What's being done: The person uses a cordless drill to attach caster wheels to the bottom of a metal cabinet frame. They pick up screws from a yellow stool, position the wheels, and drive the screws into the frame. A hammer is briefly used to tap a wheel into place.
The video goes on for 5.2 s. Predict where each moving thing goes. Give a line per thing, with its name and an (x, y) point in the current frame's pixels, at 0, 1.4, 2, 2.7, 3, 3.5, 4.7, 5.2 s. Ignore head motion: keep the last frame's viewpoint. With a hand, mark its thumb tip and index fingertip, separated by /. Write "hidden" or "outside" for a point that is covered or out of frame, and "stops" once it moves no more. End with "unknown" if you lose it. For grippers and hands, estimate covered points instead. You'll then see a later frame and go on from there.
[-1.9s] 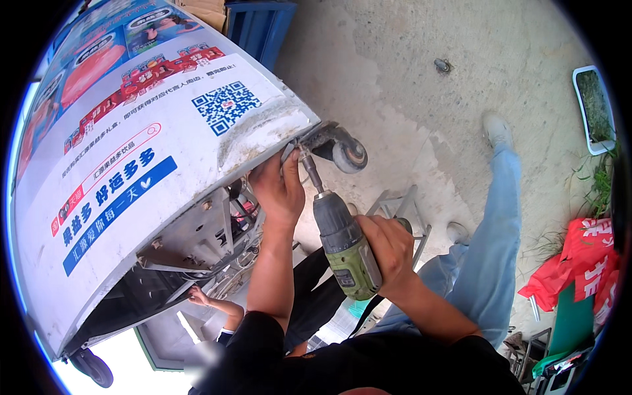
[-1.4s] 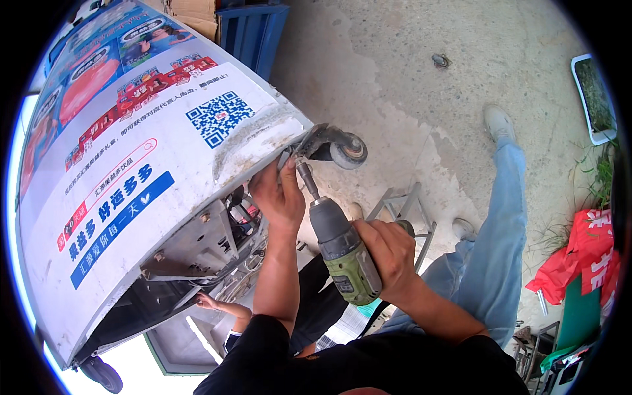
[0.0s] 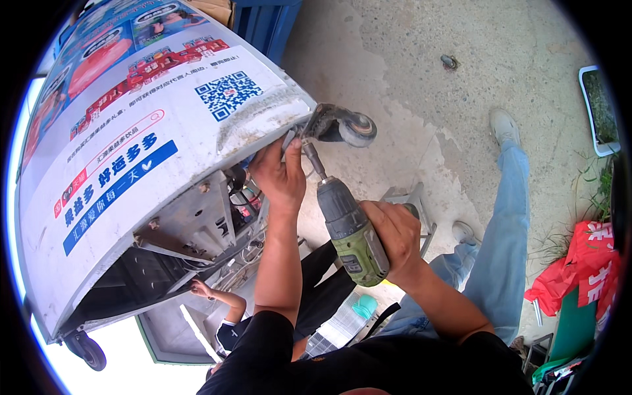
green cordless drill: (353, 234) (344, 244) (346, 242) (347, 242) (346, 242) (345, 240) (345, 239) (350, 237)
right hand: (357, 235)/(361, 203) (351, 248)/(356, 213) (355, 243)/(357, 211) (355, 241)/(358, 211) (355, 241)/(357, 210) (357, 237)/(356, 211) (358, 234)/(357, 208) (363, 231)/(361, 206)

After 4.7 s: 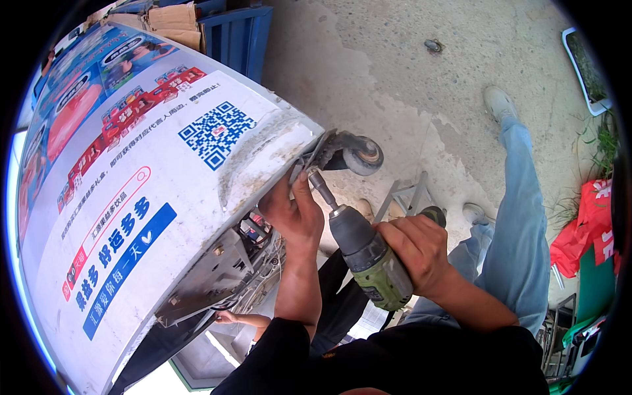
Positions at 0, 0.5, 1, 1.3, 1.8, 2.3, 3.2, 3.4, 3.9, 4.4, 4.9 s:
green cordless drill: (370, 260) (374, 257) (374, 256) (375, 256) (376, 255) (377, 251) (378, 244) (384, 232) (430, 248) (433, 189) (435, 191)
swivel caster wheel: (357, 153) (357, 153) (357, 153) (357, 153) (357, 153) (357, 153) (357, 153) (357, 153) (349, 149) (335, 169) (331, 174)
left hand: (297, 170)/(284, 155) (299, 169)/(281, 154) (300, 173)/(292, 157) (300, 173)/(291, 156) (301, 172)/(292, 156) (301, 173)/(292, 157) (302, 165)/(291, 151) (294, 163)/(277, 152) (307, 151)/(337, 122) (310, 156)/(324, 148) (309, 163)/(323, 155)

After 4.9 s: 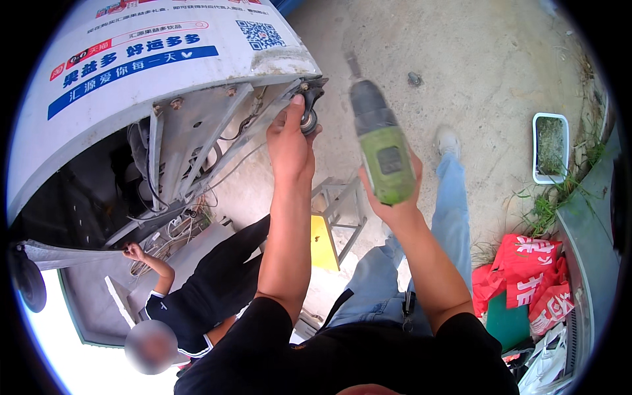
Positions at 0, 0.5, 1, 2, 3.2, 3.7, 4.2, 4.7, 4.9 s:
green cordless drill: (381, 144) (348, 154) (425, 84) (400, 90) (356, 247) (341, 269) (325, 256) (346, 264) (363, 275)
swivel caster wheel: (308, 112) (305, 108) (306, 108) (290, 99) hidden hidden (29, 262) stops
left hand: (294, 99)/(303, 102) (296, 102)/(299, 107) (296, 110)/(297, 115) (305, 110)/(298, 108) (343, 249)/(360, 245) (329, 270)/(336, 265) (312, 260)/(319, 256) (331, 261)/(341, 259) (352, 266)/(368, 262)
right hand: (358, 169)/(368, 132) (349, 173)/(355, 132) (420, 128)/(400, 102) (403, 125)/(380, 104) (371, 259)/(356, 236) (352, 298)/(347, 290) (339, 334)/(326, 321) (371, 273)/(354, 252) (374, 280)/(358, 264)

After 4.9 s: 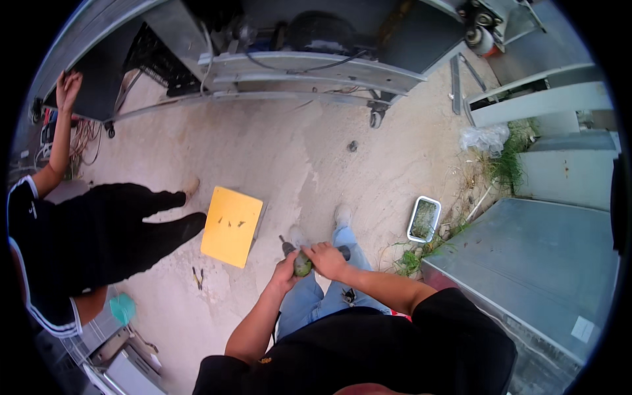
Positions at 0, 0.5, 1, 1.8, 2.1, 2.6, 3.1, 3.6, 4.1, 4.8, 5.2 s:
green cordless drill: (302, 261) (367, 221) (367, 208) (367, 183) (410, 198) (409, 221) (364, 243) (361, 235) (391, 206) (394, 160) (392, 158)
left hand: (294, 250)/(301, 253) (208, 293)/(211, 291) (226, 318)/(226, 315) outside (224, 332)/(228, 329) (307, 261)/(306, 260) (243, 229)/(236, 226) (250, 242)/(248, 243) (328, 316)/(321, 316) (343, 96)/(341, 95) (360, 93)/(356, 91)
right hand: (315, 265)/(304, 247) (374, 235)/(375, 227) (360, 205)/(364, 199) (384, 197)/(385, 189) (419, 209)/(421, 204) (411, 236)/(415, 236) (364, 259)/(368, 259) (358, 252)/(359, 251) (379, 218)/(380, 210) (380, 164)/(383, 151) (377, 163)/(382, 148)

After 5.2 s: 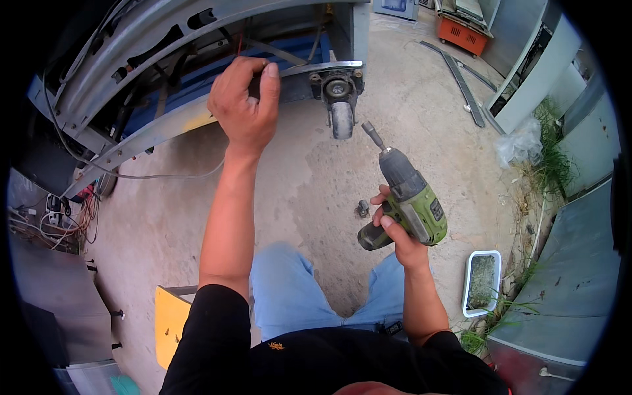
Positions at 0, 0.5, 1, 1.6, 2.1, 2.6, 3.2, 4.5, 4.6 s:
green cordless drill: (411, 199) (413, 216) (385, 194) (395, 238) (364, 243) (345, 189) (358, 185) (342, 168) (341, 168)
left hand: (275, 67)/(269, 70) (285, 64)/(280, 65) (271, 55)/(277, 48) (311, 140)/(325, 141) (318, 142)/(334, 146) (319, 99)/(333, 108) (283, 74)/(276, 62) (304, 98)/(286, 69) (310, 104)/(291, 67)
right hand: (382, 219)/(386, 185) (382, 236)/(387, 208) (357, 219)/(360, 193) (368, 260)/(375, 238) (359, 254)/(371, 214) (343, 213)/(351, 174) (355, 213)/(362, 168) (340, 196)/(351, 159) (339, 197)/(349, 158)

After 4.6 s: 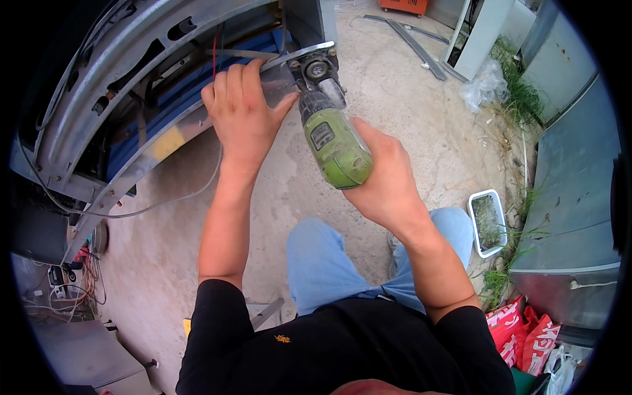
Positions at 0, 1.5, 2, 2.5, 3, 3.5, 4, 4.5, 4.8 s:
green cordless drill: (335, 141) hidden hidden hidden hidden hidden hidden hidden (434, 264)
hammer with white handle: hidden outside outside (324, 247) (381, 139) (415, 78) (367, 83) (399, 81) (442, 188)
left hand: (287, 95)/(263, 64) (135, 321)/(125, 320) outside (312, 253)/(308, 245) (316, 104)/(304, 78) (295, 61)/(267, 72) (297, 61)/(268, 72) (290, 59)/(261, 71) (249, 57)/(239, 54)
right hand: (340, 168)/(339, 130) (421, 124)/(417, 117) (323, 237)/(309, 227) (350, 238)/(331, 262) (401, 195)/(398, 181) (393, 103)/(403, 79) (366, 107)/(378, 80) (401, 105)/(409, 84) (448, 208)/(450, 201)

